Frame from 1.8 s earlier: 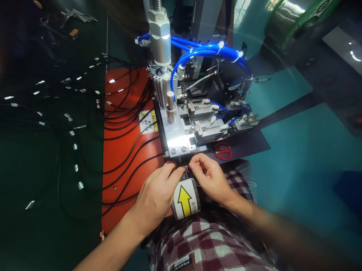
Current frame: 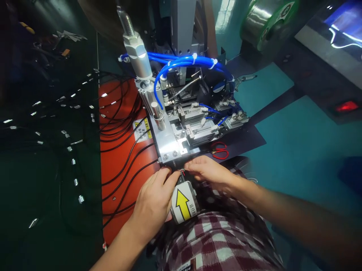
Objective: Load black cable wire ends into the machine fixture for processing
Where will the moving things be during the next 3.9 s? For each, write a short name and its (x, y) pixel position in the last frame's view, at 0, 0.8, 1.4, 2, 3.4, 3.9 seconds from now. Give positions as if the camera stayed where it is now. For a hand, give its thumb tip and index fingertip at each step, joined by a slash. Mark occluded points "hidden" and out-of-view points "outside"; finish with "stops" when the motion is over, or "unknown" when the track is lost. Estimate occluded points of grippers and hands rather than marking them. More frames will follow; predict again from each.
right hand: (184, 168)/(194, 173) (187, 169)/(188, 174) (183, 163)/(185, 170) (184, 165)/(186, 172) (183, 165)/(187, 172) (183, 166)/(190, 174)

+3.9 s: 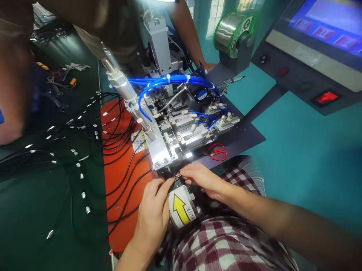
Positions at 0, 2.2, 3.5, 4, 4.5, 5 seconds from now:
black cable with metal plug: (121, 218) (118, 194) stops
black cable with metal plug: (72, 213) outside (113, 257) (117, 254) (118, 244) (119, 248)
left hand: (165, 192)/(176, 179) outside/(13, 266) (179, 201)/(182, 188) (180, 203)/(181, 185) (179, 203)/(179, 190) (180, 199)/(178, 190)
right hand: (178, 172)/(185, 179) (159, 269)/(144, 265) (192, 189)/(191, 191) (183, 189)/(186, 193) (182, 192)/(184, 202) (193, 194)/(183, 190)

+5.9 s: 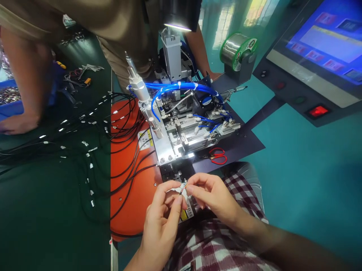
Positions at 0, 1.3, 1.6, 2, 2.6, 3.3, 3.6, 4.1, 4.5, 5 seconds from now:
left hand: (182, 199)/(179, 187) (184, 190)/(184, 198) (184, 192)/(184, 196) (185, 191)/(184, 197) (187, 193)/(185, 202) (186, 195)/(185, 202) (184, 193)/(183, 204) (187, 195)/(185, 206) (187, 195)/(185, 206) (186, 195)/(185, 201)
right hand: (184, 189)/(186, 192) (190, 189)/(188, 190) (186, 191)/(188, 194) (183, 191)/(189, 197) (184, 192)/(188, 195) (188, 194)/(191, 200) (188, 191)/(189, 195) (188, 192)/(190, 199) (189, 197)/(191, 202) (185, 195)/(192, 199)

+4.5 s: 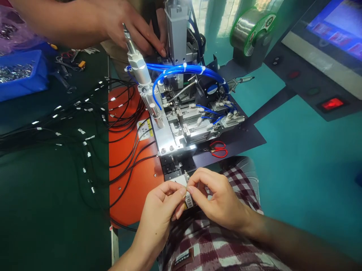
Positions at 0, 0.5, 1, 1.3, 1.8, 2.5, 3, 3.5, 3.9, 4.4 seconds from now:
black cable with metal plug: (120, 224) (121, 223) (120, 222) (121, 222) (122, 227) (119, 221) (120, 208) (121, 206) stops
left hand: (188, 186)/(185, 197) (187, 186)/(185, 192) (185, 185)/(186, 191) (187, 188)/(187, 186) (190, 192)/(186, 192) (178, 179)/(177, 178) (168, 175)/(177, 166) (169, 175)/(176, 166) (167, 179)/(176, 166) (168, 176)/(176, 166)
right hand: (190, 188)/(191, 193) (186, 185)/(193, 190) (186, 184)/(190, 192) (186, 184)/(192, 192) (187, 187)/(192, 197) (187, 167)/(192, 173) (182, 162)/(186, 167) stops

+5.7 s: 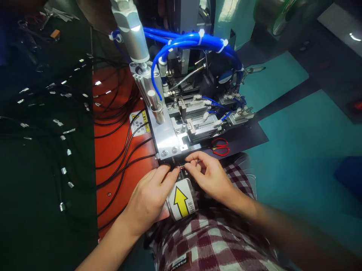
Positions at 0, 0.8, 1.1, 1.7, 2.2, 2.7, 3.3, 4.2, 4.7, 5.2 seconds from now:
black cable with metal plug: (109, 223) (107, 224) (104, 227) (101, 229) (103, 230) (104, 228) (104, 230) (108, 227) (108, 227) (101, 215)
left hand: (168, 183)/(179, 169) (167, 185)/(178, 169) (167, 181)/(177, 170) (168, 180)/(177, 171) (165, 180)/(176, 170) (166, 180)/(175, 170) (163, 182)/(175, 169) (169, 180)/(179, 168) (167, 181)/(179, 168) (150, 198)/(156, 176)
right hand: (186, 164)/(185, 164) (185, 163)/(185, 168) (183, 162)/(183, 165) (182, 163)/(186, 170) (183, 163)/(190, 175) (186, 167)/(187, 171) (181, 163)/(184, 166) stops

